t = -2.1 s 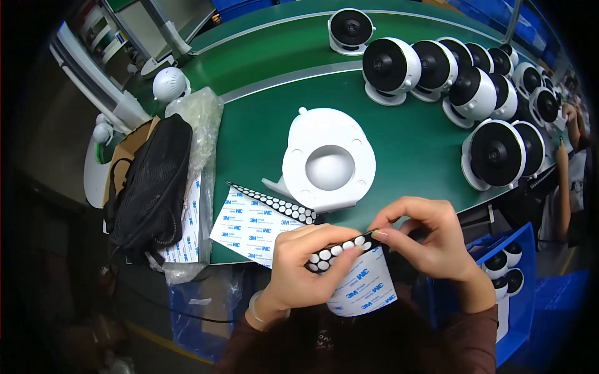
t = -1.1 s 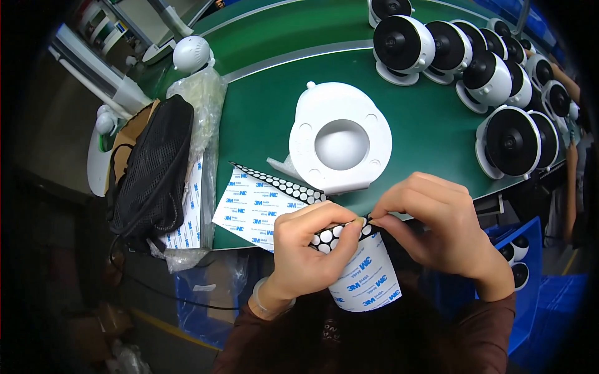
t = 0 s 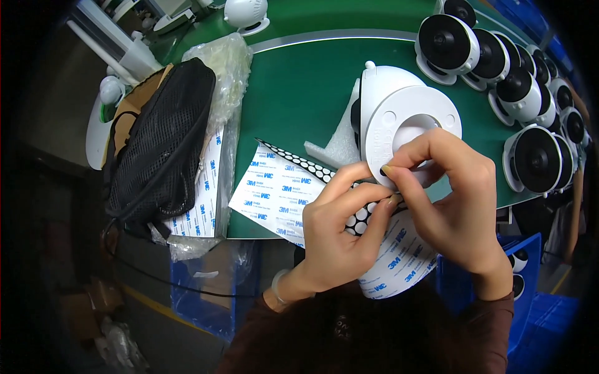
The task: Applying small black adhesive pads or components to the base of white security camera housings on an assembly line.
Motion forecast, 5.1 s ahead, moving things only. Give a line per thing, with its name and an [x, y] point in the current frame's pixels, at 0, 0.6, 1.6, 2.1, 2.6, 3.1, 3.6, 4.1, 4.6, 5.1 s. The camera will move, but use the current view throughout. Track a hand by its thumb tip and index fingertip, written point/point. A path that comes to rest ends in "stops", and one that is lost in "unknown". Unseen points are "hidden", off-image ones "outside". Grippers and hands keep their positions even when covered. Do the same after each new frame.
3M sheet of black adhesive pads: [391, 248] [418, 260] hidden hidden hidden hidden hidden hidden hidden hidden
3M sheet of black adhesive pads: [276, 192] [276, 192] [341, 233] [372, 239] [374, 230] [372, 239] [362, 251] [387, 252] [401, 257] [407, 254]
left hand: [385, 204]/[388, 193] [404, 249]/[385, 199] [328, 252]/[353, 233] [376, 245]/[379, 224] [389, 252]/[396, 229] [401, 231]/[400, 229] [377, 235]/[374, 228] [418, 235]/[419, 232] [414, 244]/[418, 244] [414, 244]/[416, 245]
right hand: [402, 168]/[406, 161] [450, 233]/[456, 219] [378, 267]/[360, 237] [427, 277]/[414, 243] [417, 243]/[417, 228] [419, 247]/[421, 233] [428, 268]/[418, 255] [437, 257]/[446, 234] [434, 250]/[446, 244] [435, 246]/[448, 240]

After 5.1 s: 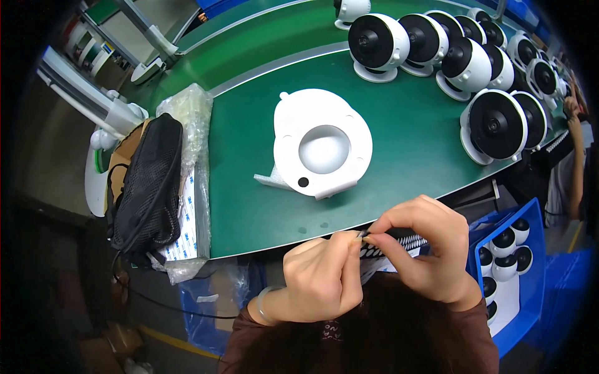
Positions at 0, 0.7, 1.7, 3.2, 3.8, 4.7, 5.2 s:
white round camera housing with black face: [323, 143] [323, 143] [327, 145] [310, 135] stops
3M sheet of black adhesive pads: [376, 251] [357, 246] [354, 235] [339, 233] [343, 219] [322, 235] [328, 239]
small round black pad: [363, 234] [352, 233] [344, 158] stops
small round black pad: hidden hidden hidden [338, 220] [343, 118] [337, 118] [337, 118]
left hand: [355, 239]/[355, 239] [332, 233]/[332, 230] [317, 215]/[318, 208] [314, 215]/[311, 211] [312, 198]/[308, 191] [301, 226]/[298, 221] [311, 227]/[305, 224]
right hand: [376, 238]/[382, 229] [371, 241]/[371, 236] [382, 156]/[390, 132] [356, 216]/[354, 214] [353, 112]/[357, 113] [333, 231]/[331, 217] [340, 223]/[338, 214]

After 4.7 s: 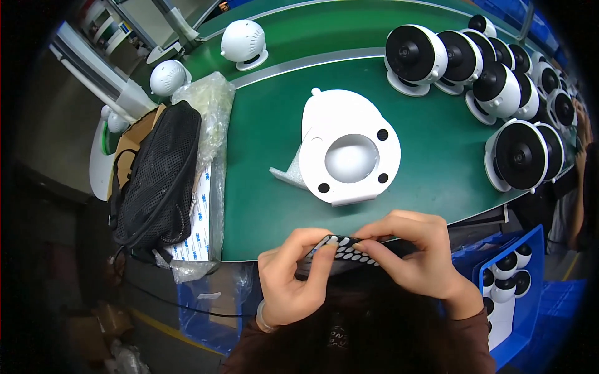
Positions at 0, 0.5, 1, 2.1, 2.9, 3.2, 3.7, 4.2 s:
white round camera housing with black face: [349, 147] [349, 147] [349, 147] [341, 141] [296, 29] [307, 24] [319, 20] [414, 10]
white round camera housing with black face: [243, 44] [243, 44] [243, 44] [243, 44] [243, 44] [243, 44] [243, 44] [250, 15]
3M sheet of black adhesive pads: [348, 253] [355, 259] [348, 244] [355, 234] [326, 257] [343, 264] [348, 256] [349, 266]
small round black pad: hidden [353, 243] [374, 185] [316, 150] hidden hidden hidden hidden
left hand: [326, 242]/[324, 237] [337, 244]/[333, 241] [320, 216]/[317, 207] [335, 203]/[328, 196] [308, 246]/[308, 243] [307, 253]/[309, 247] [310, 254]/[308, 247] [308, 245]/[312, 238]
right hand: [359, 250]/[359, 237] [367, 243]/[369, 234] [379, 182]/[384, 170] [327, 133]/[334, 128] [317, 46]/[314, 48] [334, 45]/[325, 43] [319, 15]/outside [271, 46]/[262, 5]

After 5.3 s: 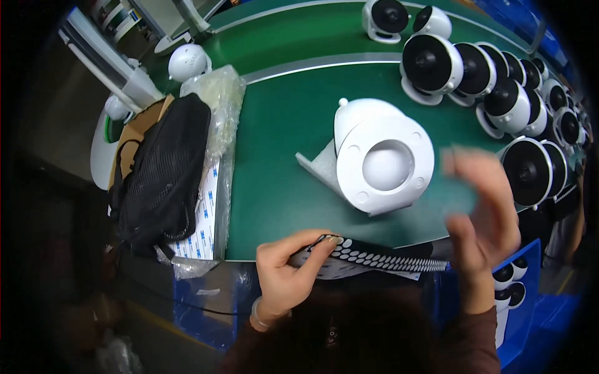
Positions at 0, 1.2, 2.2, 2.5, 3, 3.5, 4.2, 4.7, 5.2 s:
3M sheet of black adhesive pads: [365, 260] [369, 256] [373, 243] [374, 243] [372, 248] [360, 257] [370, 259] [369, 260] [376, 252]
small round black pad: hidden [370, 239] [373, 202] stops
small round black pad: hidden hidden hidden hidden hidden hidden hidden [374, 245] [433, 193]
left hand: [331, 239]/[329, 231] [352, 238]/[347, 234] [361, 224]/[362, 209] [363, 223]/[364, 207] [351, 230]/[355, 218] [349, 250]/[347, 237] [358, 244]/[358, 236] [354, 245]/[352, 235] [354, 232]/[357, 220]
right hand: [421, 212]/[435, 170] [381, 243]/[386, 234] [387, 198]/[390, 193] [388, 198]/[393, 193] [393, 195]/[396, 191] [381, 252]/[384, 243] [387, 251]/[396, 243] [385, 249]/[392, 241] [444, 196]/[446, 194]

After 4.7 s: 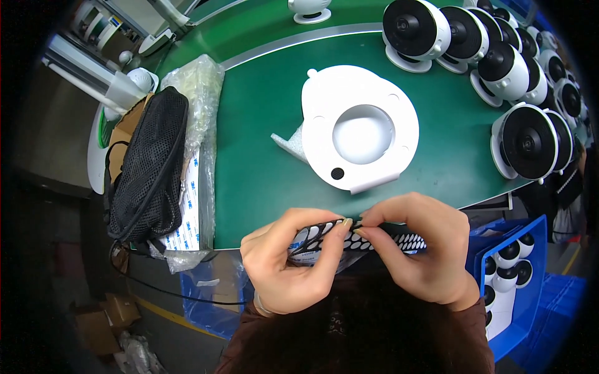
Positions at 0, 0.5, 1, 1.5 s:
3M sheet of black adhesive pads: [351, 243] [359, 233] [358, 225] [356, 224]
small round black pad: [357, 225] [421, 164] [404, 158] [405, 160]
left hand: [334, 226]/[330, 215] [335, 212]/[335, 198] [341, 200]/[339, 186] [344, 201]/[340, 188]
right hand: [371, 230]/[376, 221] [435, 167]/[437, 164] [415, 154]/[418, 153] [414, 158]/[422, 160]

